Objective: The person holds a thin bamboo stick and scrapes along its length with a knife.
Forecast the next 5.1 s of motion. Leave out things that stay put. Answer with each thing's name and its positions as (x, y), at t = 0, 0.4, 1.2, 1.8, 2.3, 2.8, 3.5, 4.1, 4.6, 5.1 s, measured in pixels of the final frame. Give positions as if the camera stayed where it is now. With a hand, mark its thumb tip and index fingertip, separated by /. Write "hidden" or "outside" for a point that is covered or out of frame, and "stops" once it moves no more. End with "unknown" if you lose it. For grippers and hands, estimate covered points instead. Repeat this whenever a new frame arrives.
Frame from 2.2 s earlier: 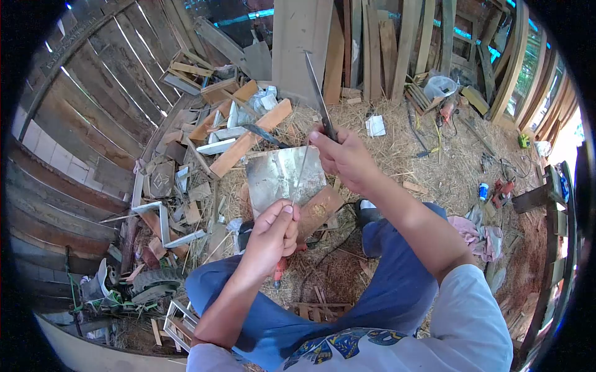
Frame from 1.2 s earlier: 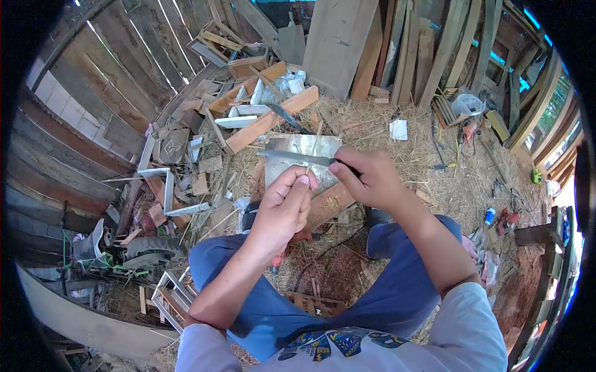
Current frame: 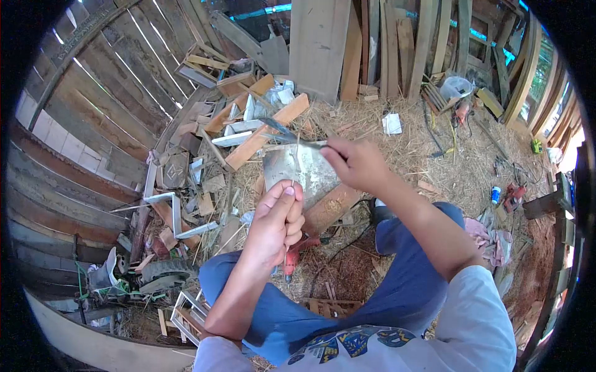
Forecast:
black-handled knife: (305, 143) (292, 167) (305, 148) (313, 125) (308, 146) (302, 158) (303, 160) (312, 117) (297, 172) (316, 122)
thin bamboo stick: (295, 177) (293, 181) (290, 187) (291, 184) (291, 183) (291, 183) (291, 184) (291, 188) (295, 190) (299, 194)
right hand: (323, 154)/(331, 154) (314, 175)/(324, 170) (321, 157)/(334, 155) (331, 138)/(339, 140) (327, 149)/(333, 150) (319, 170)/(327, 167) (321, 170)/(332, 169) (329, 134)/(340, 138) (318, 168)/(332, 170) (333, 133)/(341, 138)

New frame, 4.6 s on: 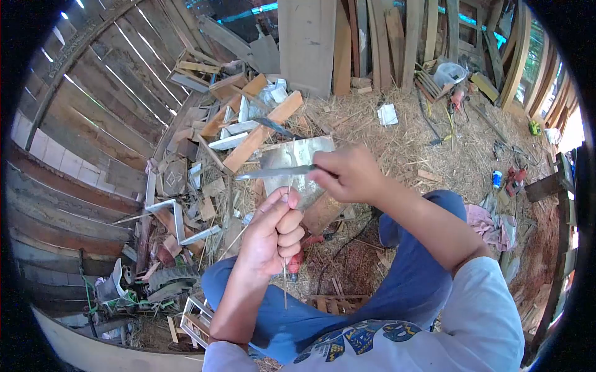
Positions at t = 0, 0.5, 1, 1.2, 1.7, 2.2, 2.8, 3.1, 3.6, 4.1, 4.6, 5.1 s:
black-handled knife: (292, 170) (308, 118) (313, 104) (317, 107) (322, 106) (312, 118) (316, 132) (290, 175) (288, 184) (292, 178) (302, 125) (301, 161)
thin bamboo stick: (290, 189) (294, 192) (290, 184) (298, 184) (313, 183) (311, 183) (301, 182) (288, 183) (285, 193) (284, 187) stops
left hand: (287, 197)/(291, 204) (289, 203)/(294, 209) (292, 194)/(299, 202) (299, 195)/(308, 201) (314, 197)/(321, 200) (308, 190)/(318, 196) (301, 191)/(311, 196) (289, 187)/(298, 191) (285, 195)/(294, 201) (284, 196)/(293, 204) stops
right hand: (313, 164)/(327, 165) (326, 127)/(334, 132) (326, 120)/(328, 135) (317, 135)/(317, 145) (319, 145)/(319, 147) (313, 159)/(313, 161) (314, 154)/(318, 159) (310, 178)/(325, 174) (307, 187)/(322, 179) (309, 172)/(323, 169) (320, 136)/(331, 142) (314, 162)/(331, 160)

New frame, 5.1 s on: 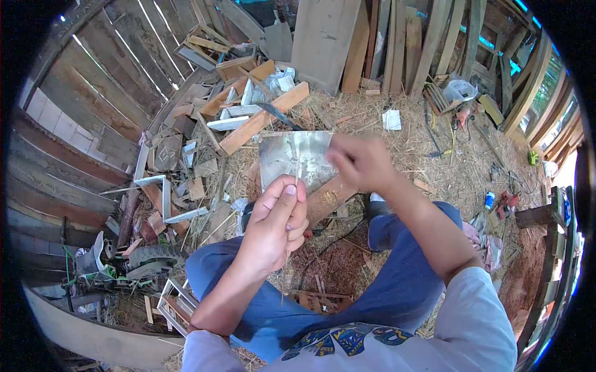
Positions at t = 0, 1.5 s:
black-handled knife: (312, 152) (297, 161)
right hand: (326, 155)/(343, 155) (317, 167)/(331, 165)

